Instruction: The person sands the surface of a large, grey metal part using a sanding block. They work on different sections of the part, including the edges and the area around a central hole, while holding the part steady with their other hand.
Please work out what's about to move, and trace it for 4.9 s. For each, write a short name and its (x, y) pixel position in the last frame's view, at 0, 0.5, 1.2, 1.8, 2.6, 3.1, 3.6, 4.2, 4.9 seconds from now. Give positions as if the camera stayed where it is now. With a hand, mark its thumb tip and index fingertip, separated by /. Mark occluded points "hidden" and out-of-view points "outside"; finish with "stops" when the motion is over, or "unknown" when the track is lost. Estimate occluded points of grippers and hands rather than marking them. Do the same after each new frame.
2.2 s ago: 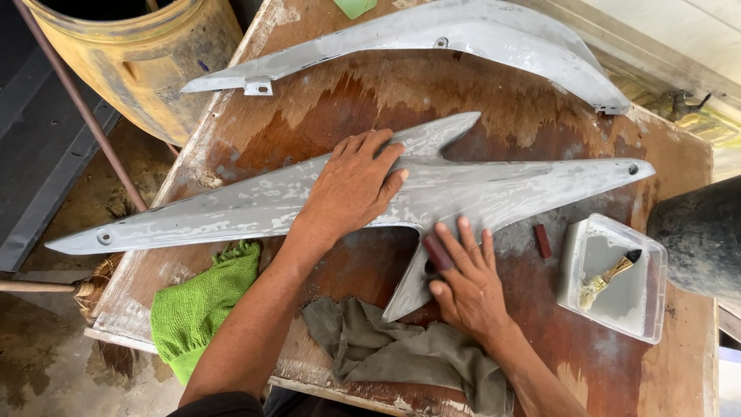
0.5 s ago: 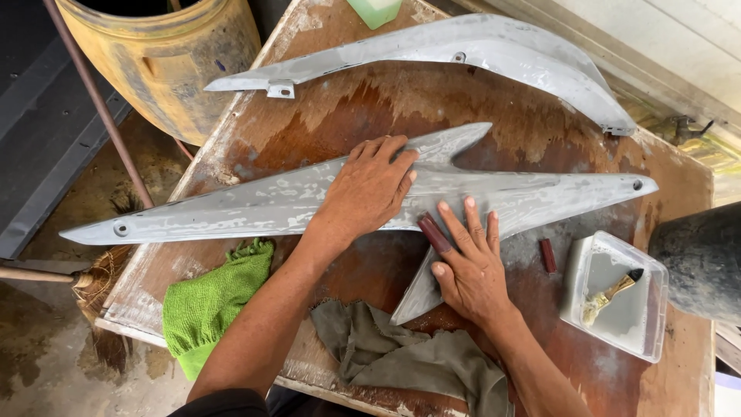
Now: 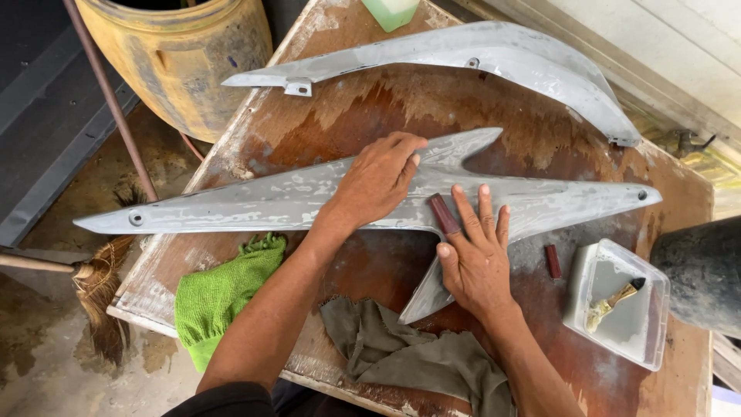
dark red sanding block: (443, 215) (420, 222) (427, 214) (425, 211) (412, 223) (452, 211) (460, 209) (497, 200) (467, 205)
left hand: (413, 162)/(424, 150) (412, 160)/(422, 151) (415, 158)/(422, 148) (395, 128)/(413, 129) (402, 134)/(413, 137) (419, 154)/(419, 143) (428, 198)/(426, 158) (424, 180)/(420, 155) (439, 208)/(442, 171)
right hand: (442, 245)/(437, 203) (411, 254)/(411, 212) (417, 243)/(422, 200) (412, 242)/(421, 199) (404, 253)/(407, 208) (439, 241)/(445, 200) (442, 237)/(453, 198) (485, 225)/(493, 189) (449, 230)/(462, 191)

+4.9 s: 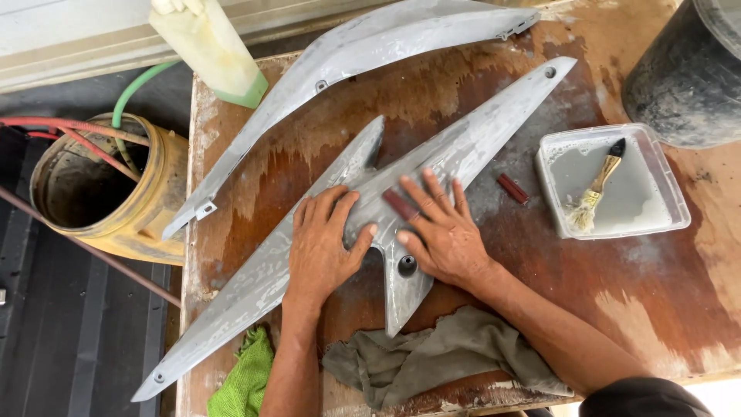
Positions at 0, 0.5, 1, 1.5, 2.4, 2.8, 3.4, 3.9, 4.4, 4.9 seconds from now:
dark red sanding block: (399, 205) (394, 217) (388, 229) (474, 165) (471, 182) (470, 190) (370, 230) (347, 250) (355, 247) (347, 254)
left hand: (372, 228)/(356, 196) (355, 217)/(357, 198) (356, 220)/(356, 200) (384, 226)/(376, 198) (570, 220)/(565, 205) (440, 193)/(441, 185) (321, 222)/(322, 212) (302, 227)/(305, 218) (300, 228)/(306, 221) (297, 227)/(300, 222)
right hand: (398, 237)/(389, 197) (393, 250)/(381, 209) (391, 261)/(374, 222) (457, 199)/(458, 160) (588, 189)/(587, 182) (469, 218)/(467, 215) (370, 267)/(359, 223) (348, 288)/(336, 244) (354, 287)/(350, 241) (347, 292)/(346, 241)

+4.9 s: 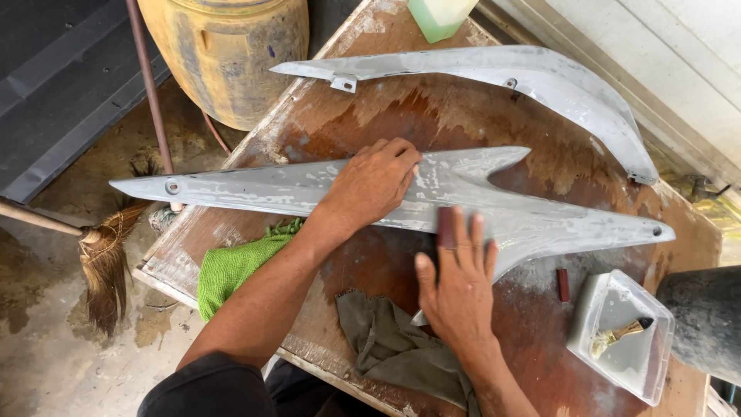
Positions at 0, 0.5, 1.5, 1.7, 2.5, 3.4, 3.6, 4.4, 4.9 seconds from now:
dark red sanding block: (446, 227) (411, 218) (435, 214) (491, 219) (517, 218) (497, 232) (482, 241) (469, 246) (471, 242)
left hand: (411, 166)/(411, 164) (413, 148)/(416, 142) (415, 157)/(413, 143) (416, 174)/(418, 151) (481, 219)/(495, 186) (477, 195)/(495, 177) (474, 196)/(492, 182) (467, 187)/(495, 179) (467, 189)/(494, 182)
right hand: (423, 258)/(446, 215) (388, 252)/(405, 206) (415, 243)/(431, 203) (469, 246)/(485, 207) (493, 240)/(517, 207) (475, 259)/(491, 220) (463, 270)/(476, 228) (468, 259)/(467, 255) (474, 253)/(468, 242)

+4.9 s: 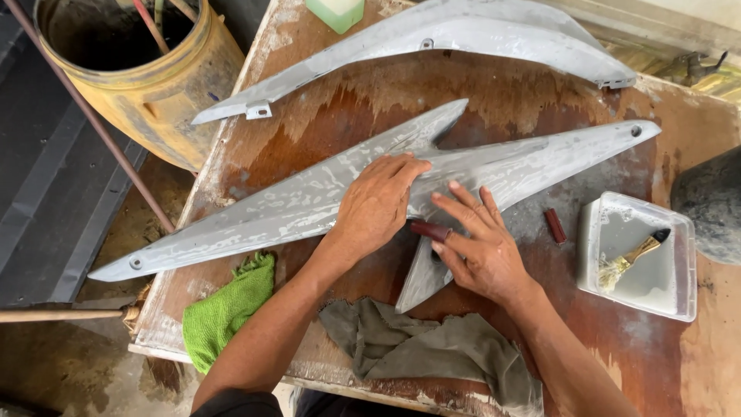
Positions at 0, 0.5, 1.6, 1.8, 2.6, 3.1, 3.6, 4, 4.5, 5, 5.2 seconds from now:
dark red sanding block: (430, 231) (431, 243) (418, 227) (431, 231) (420, 228) (399, 230) (387, 235) (437, 238) (422, 237) (432, 233) (415, 225)
left hand: (404, 181)/(429, 165) (401, 180)/(424, 165) (401, 171)/(422, 161) (402, 170)/(420, 159) (393, 163)/(415, 158) (390, 163)/(412, 155) stops
right hand: (435, 241)/(427, 231) (435, 255)/(427, 246) (423, 238)/(419, 227) (436, 243)/(435, 235) (425, 239)/(418, 228) (401, 240)/(396, 228) (391, 240)/(380, 231) (442, 250)/(436, 240) (422, 248)/(421, 241) (434, 246)/(432, 235) (417, 238)/(412, 224)

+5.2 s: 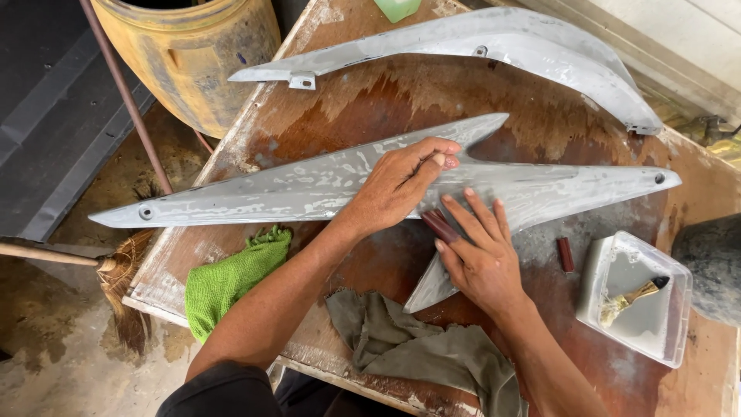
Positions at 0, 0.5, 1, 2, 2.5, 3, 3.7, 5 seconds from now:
dark red sanding block: (440, 226) (448, 233) (452, 231) (433, 223) (417, 224) (428, 213) (470, 186) (473, 202)
left hand: (439, 161)/(456, 153) (434, 159)/(455, 153) (435, 160)/(453, 153) (397, 127)/(414, 118) (387, 120)/(403, 120) (400, 128)/(412, 121) (425, 167)/(432, 140) (435, 195)/(441, 157)
right hand: (440, 239)/(437, 225) (448, 248)/(448, 242) (451, 243)/(448, 226) (429, 237)/(426, 215) (416, 239)/(413, 218) (422, 231)/(421, 209) (455, 205)/(454, 195) (466, 222)/(463, 191)

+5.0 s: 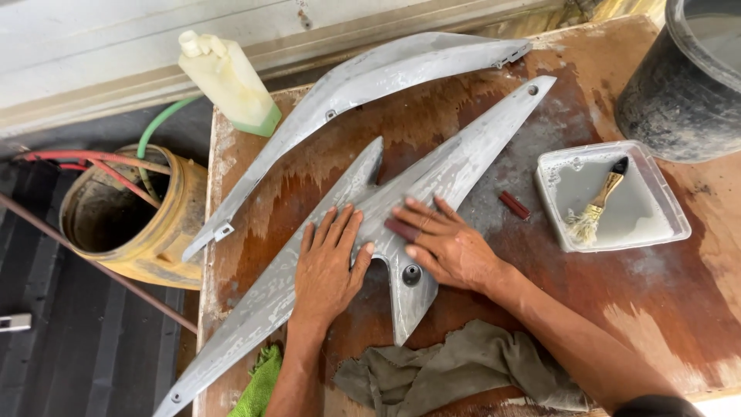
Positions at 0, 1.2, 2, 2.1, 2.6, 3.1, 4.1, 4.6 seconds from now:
dark red sanding block: (402, 228) (405, 236) (406, 215) (384, 239) (380, 237) (398, 212) (384, 256) (388, 252)
left hand: (371, 244)/(359, 212) (359, 229)/(356, 208) (348, 226)/(351, 202) (346, 224)/(347, 202) (339, 220)/(340, 199) (348, 226)/(345, 204) stops
right hand: (406, 248)/(389, 225) (410, 262)/(395, 229) (403, 247)/(396, 206) (386, 275)/(372, 233) (382, 267)/(367, 229) (397, 241)/(385, 207) (390, 297)/(375, 249) (390, 292)/(377, 245)

